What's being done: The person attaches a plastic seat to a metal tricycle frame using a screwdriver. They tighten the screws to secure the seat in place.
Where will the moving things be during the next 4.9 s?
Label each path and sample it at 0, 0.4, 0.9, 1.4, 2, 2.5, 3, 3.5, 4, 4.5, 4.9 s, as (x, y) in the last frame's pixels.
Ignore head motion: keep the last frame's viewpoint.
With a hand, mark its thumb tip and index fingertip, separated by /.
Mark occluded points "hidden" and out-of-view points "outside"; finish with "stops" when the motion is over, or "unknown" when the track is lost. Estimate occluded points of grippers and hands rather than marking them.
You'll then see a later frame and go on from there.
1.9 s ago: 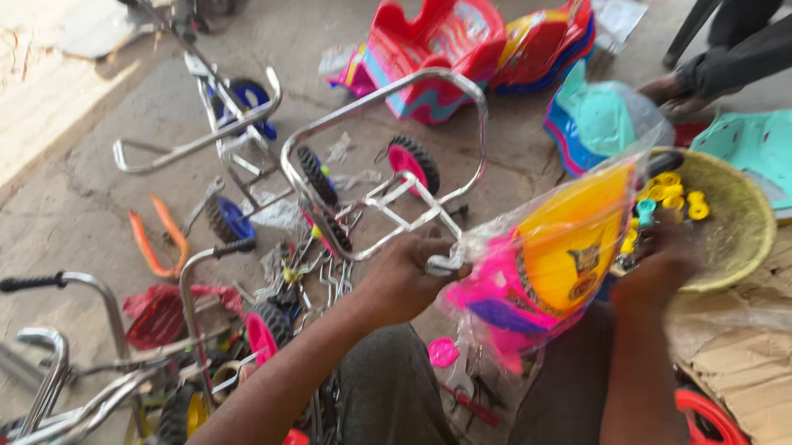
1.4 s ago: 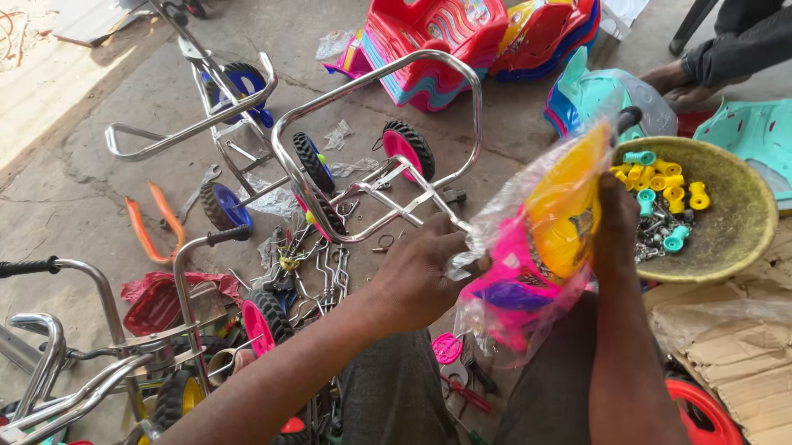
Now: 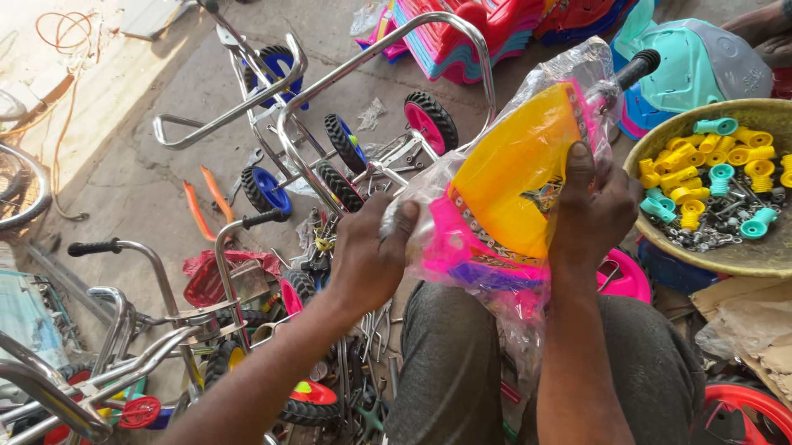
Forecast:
yellow and pink plastic-wrapped tricycle part with handlebar: (514, 192) (519, 182) (493, 183) (496, 166) (489, 164) (498, 163) (508, 162) (523, 164) (503, 172) stops
left hand: (414, 202)/(405, 211) (426, 260)/(396, 238) (410, 267)/(393, 226) (382, 218)/(381, 228) (389, 231)/(386, 226) (426, 266)/(385, 236) (427, 265)/(397, 244) (407, 262)/(392, 236) (415, 268)/(385, 237) stops
right hand: (580, 151)/(596, 166) (588, 145)/(592, 171) (426, 246)/(418, 228) (438, 231)/(443, 211) (435, 250)/(436, 209) (436, 261)/(433, 211) (439, 253)/(437, 214) (441, 258)/(451, 211) (442, 253)/(431, 210) (433, 257)/(440, 210) (403, 240)/(422, 202)

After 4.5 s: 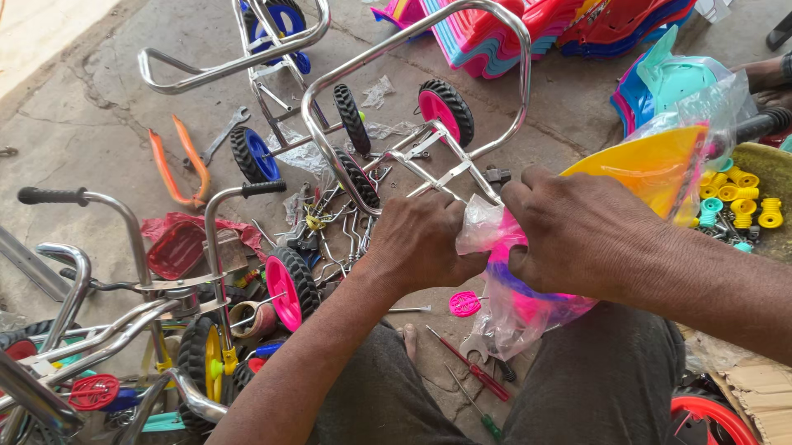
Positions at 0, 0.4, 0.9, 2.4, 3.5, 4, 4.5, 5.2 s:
yellow and pink plastic-wrapped tricycle part with handlebar: (613, 179) (616, 180) (590, 223) (586, 199) (596, 197) (587, 200) (589, 190) (588, 188)
red-handled screwdriver: (479, 372) (479, 372) (473, 367) (538, 380) (577, 372) (589, 371) (601, 360) (593, 360)
left hand: (489, 262)/(451, 227) (488, 258)/(453, 229) (486, 258)/(448, 230) (486, 253)/(447, 235) (480, 259)/(461, 217) (477, 267)/(448, 228) (465, 256)/(457, 231) (485, 252)/(475, 215)
right hand: (518, 256)/(528, 207) (496, 235)/(519, 197) (463, 348)/(458, 343) (505, 267)/(492, 288) (493, 275)/(503, 290) (497, 289)/(502, 296) (502, 287)/(500, 298) (495, 282)/(497, 296)

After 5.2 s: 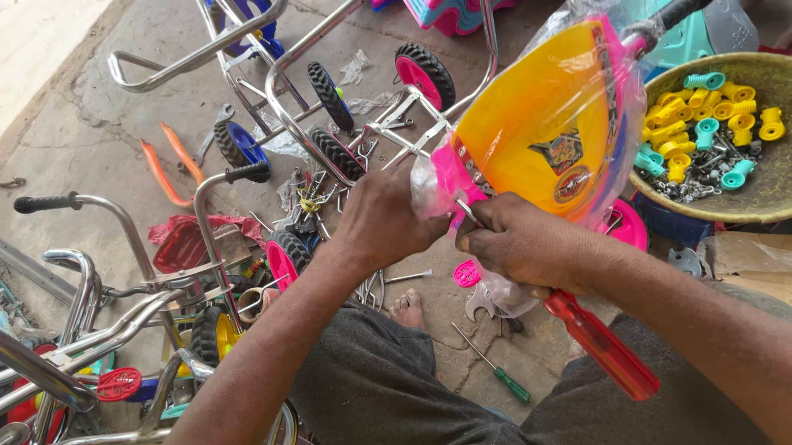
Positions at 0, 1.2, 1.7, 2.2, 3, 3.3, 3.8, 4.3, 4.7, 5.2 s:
yellow and pink plastic-wrapped tricycle part with handlebar: (542, 130) (548, 130) (547, 126) (559, 120) (549, 101) (550, 111) (545, 101) (547, 105) (556, 114) (557, 88)
red-handled screwdriver: (561, 303) (565, 296) (570, 293) (560, 280) (570, 253) (601, 256) (648, 246) (676, 262) (607, 252) (564, 220)
left hand: (450, 213)/(434, 177) (447, 205)/(423, 188) (445, 208)/(422, 187) (442, 184)/(428, 167) (444, 185)/(429, 171) (451, 193)/(441, 176) (462, 204)/(455, 198) (477, 217)/(454, 196) (493, 224)/(457, 201) (445, 172)/(432, 176)
right hand: (461, 241)/(468, 255) (457, 235)/(474, 253) (462, 235)/(481, 254) (468, 212)/(476, 227) (468, 198)/(492, 214) (486, 209)/(512, 217) (505, 208)/(532, 202) (501, 209)/(531, 217) (502, 215)/(522, 230) (479, 178)/(499, 189)

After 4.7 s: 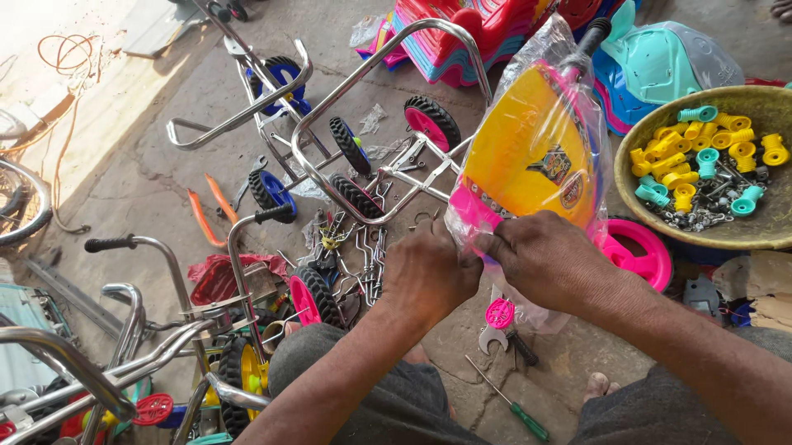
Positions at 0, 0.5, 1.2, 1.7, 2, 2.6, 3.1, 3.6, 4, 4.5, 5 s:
yellow and pink plastic-wrapped tricycle part with handlebar: (526, 148) (528, 126) (507, 128) (499, 131) (503, 134) (513, 136) (510, 137) (505, 141) (512, 139) (513, 136) (524, 126)
red-handled screwdriver: (582, 272) (547, 243) (607, 260) (531, 244) (530, 243) (530, 243) (524, 240) (526, 250) (523, 241) (523, 259) (548, 235)
left hand: (475, 247)/(444, 228) (431, 202)/(422, 206) (433, 203)/(422, 223) (432, 213)/(427, 219) (431, 236)/(424, 226) (452, 225)/(420, 217) (440, 223)/(403, 220) (446, 223)/(400, 213) (444, 218)/(418, 208) (416, 205)/(405, 195) (420, 189)/(417, 191)
right hand: (481, 239)/(504, 253) (464, 207)/(486, 216) (453, 210)/(481, 220) (451, 213)/(481, 229) (448, 212)/(479, 227) (454, 224)/(473, 220) (444, 212)/(470, 224) (450, 223)/(472, 231) (451, 220)/(477, 225) (446, 202)/(467, 209) (460, 203)/(484, 218)

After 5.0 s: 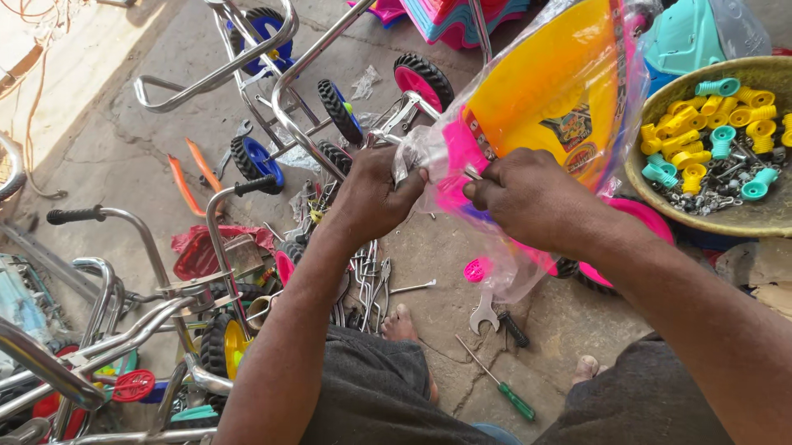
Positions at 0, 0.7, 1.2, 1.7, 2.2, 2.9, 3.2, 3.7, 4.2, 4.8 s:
yellow and pink plastic-wrapped tricycle part with handlebar: (544, 105) (521, 106) (526, 102) (534, 98) (526, 102) (521, 110) (522, 105) (538, 88) (535, 99) (531, 93)
red-handled screwdriver: (563, 229) (565, 240) (572, 257) (598, 249) (622, 252) (563, 260) (561, 249) (538, 242) (553, 259) (553, 258)
left hand: (424, 173)/(419, 176) (428, 195)/(432, 183) (439, 204)/(430, 190) (455, 202)/(422, 179) (451, 208)/(415, 191) (449, 210)/(413, 190) (448, 204)/(417, 191) (425, 162)/(424, 144) (410, 158)/(408, 152) (393, 139)/(396, 154)
right hand: (467, 191)/(492, 206) (474, 199)/(487, 207) (478, 206)/(490, 200) (514, 207)/(520, 203) (506, 212)/(515, 198) (467, 218)/(474, 211) (469, 220)/(479, 217) (450, 168)/(467, 187) (459, 186)/(478, 207) (457, 187)/(476, 209)

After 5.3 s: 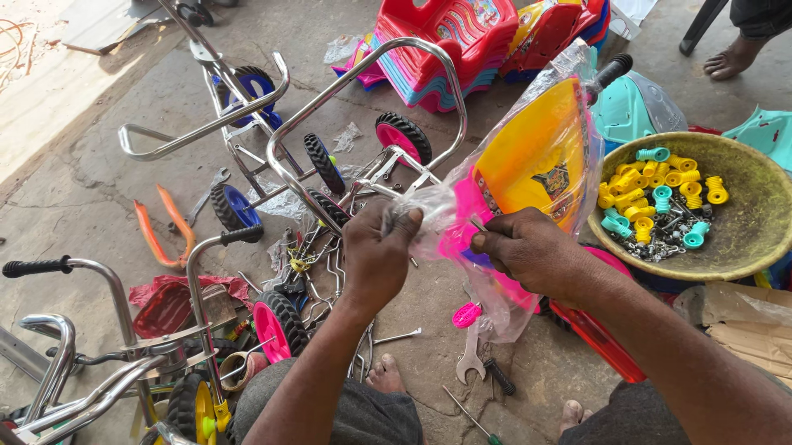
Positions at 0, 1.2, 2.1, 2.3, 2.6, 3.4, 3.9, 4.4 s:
yellow and pink plastic-wrapped tricycle part with handlebar: (526, 167) (531, 166) (527, 185) (532, 182) (535, 192) (511, 177) (518, 182) (530, 179)
red-handled screwdriver: (563, 308) (558, 311) (572, 321) (627, 341) (585, 340) hidden hidden (609, 428)
left hand: (418, 209)/(414, 225) (423, 233)/(409, 228) (437, 238)/(432, 252) (438, 249)/(422, 264) (439, 251)/(426, 277) (433, 241)/(430, 267) (429, 243)/(423, 263) (441, 245)/(438, 262)
right hand: (473, 239)/(476, 256) (473, 242)/(486, 259) (499, 280)/(512, 270) (516, 287)/(526, 269) (506, 291)/(512, 278) (482, 287)/(482, 278) (472, 284)/(473, 277) (482, 284)/(480, 277)

